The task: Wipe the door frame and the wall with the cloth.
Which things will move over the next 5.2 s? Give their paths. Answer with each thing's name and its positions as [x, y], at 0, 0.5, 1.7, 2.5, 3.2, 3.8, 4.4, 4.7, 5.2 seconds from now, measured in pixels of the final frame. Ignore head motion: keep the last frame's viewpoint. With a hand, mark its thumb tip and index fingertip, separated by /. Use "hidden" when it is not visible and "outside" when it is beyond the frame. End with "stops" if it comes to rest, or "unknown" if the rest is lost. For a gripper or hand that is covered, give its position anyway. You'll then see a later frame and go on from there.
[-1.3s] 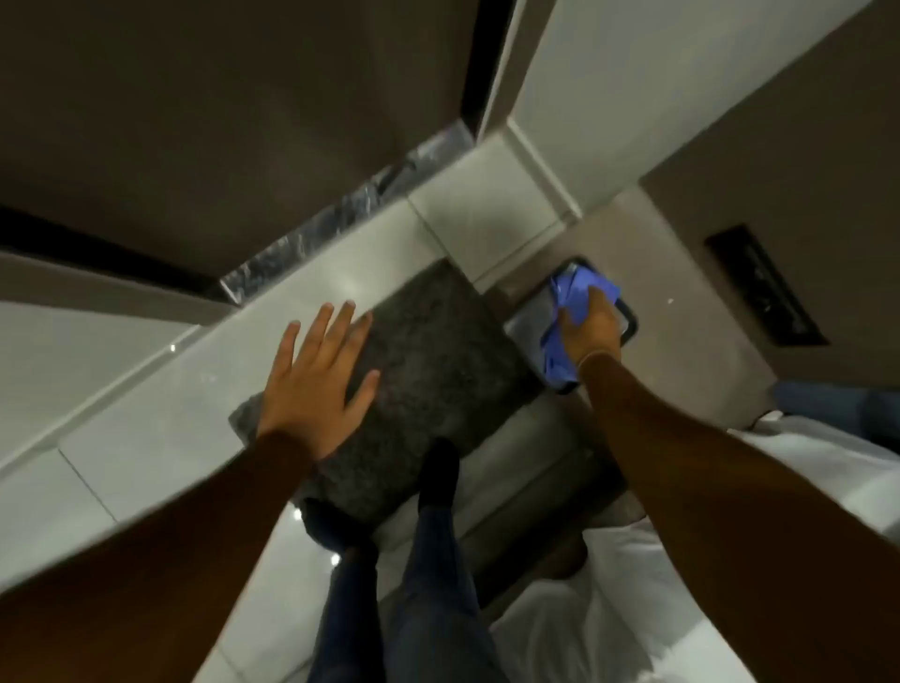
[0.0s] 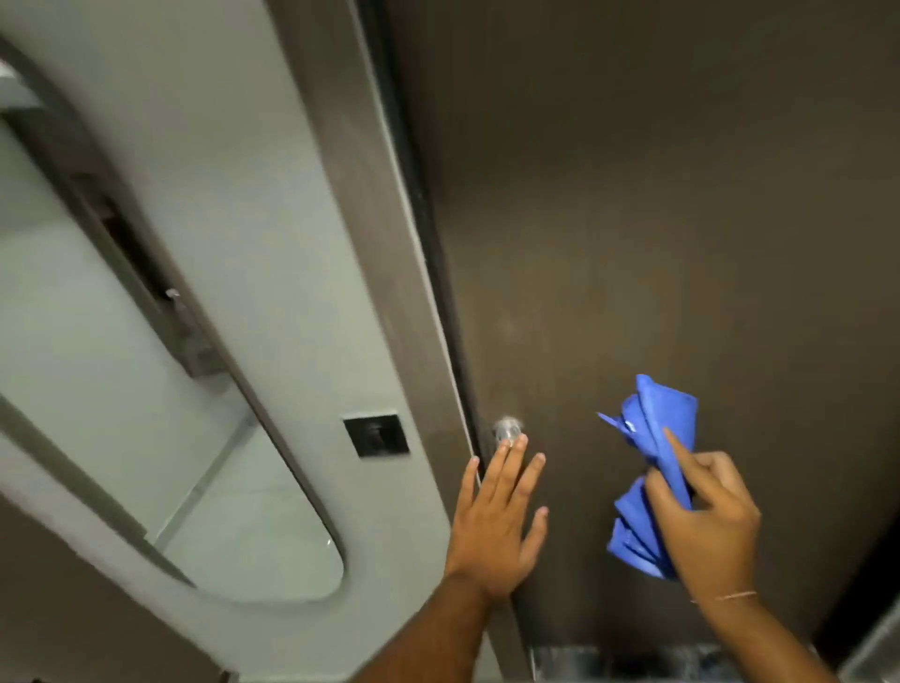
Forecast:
blue microfiber cloth: [652, 465] [393, 222] outside [313, 95] [386, 303] [434, 429] [382, 324] [328, 169] outside
left hand: [532, 506]/[526, 446] [303, 243]/[281, 182] [275, 137]/[242, 57] [281, 148]/[251, 83] [291, 170]/[263, 102] [292, 168]/[261, 103] [294, 174]/[264, 106] [312, 175]/[267, 109] [293, 172]/[275, 114]
right hand: [652, 480]/[656, 436] [400, 249]/[404, 197] outside [312, 125]/[298, 29] [395, 340]/[371, 288] [455, 444]/[406, 417] [401, 327]/[366, 304] [361, 189]/[305, 138] outside

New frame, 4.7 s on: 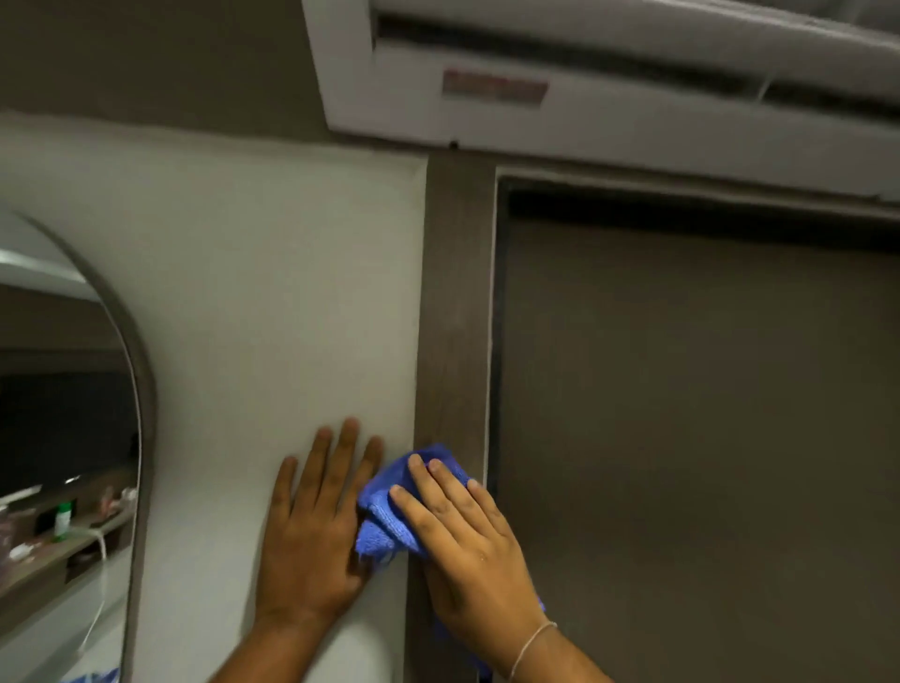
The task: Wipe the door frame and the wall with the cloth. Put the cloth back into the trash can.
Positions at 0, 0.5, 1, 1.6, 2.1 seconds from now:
blue microfiber cloth: [412, 510] [462, 273] [536, 367] [729, 677] hidden
left hand: [382, 502]/[363, 433] [357, 491]/[360, 433] [359, 487]/[366, 434] outside/[596, 610] unknown
right hand: [438, 535]/[402, 477] [470, 272]/[476, 210] [552, 376]/[576, 293] [758, 682]/[747, 575] unknown

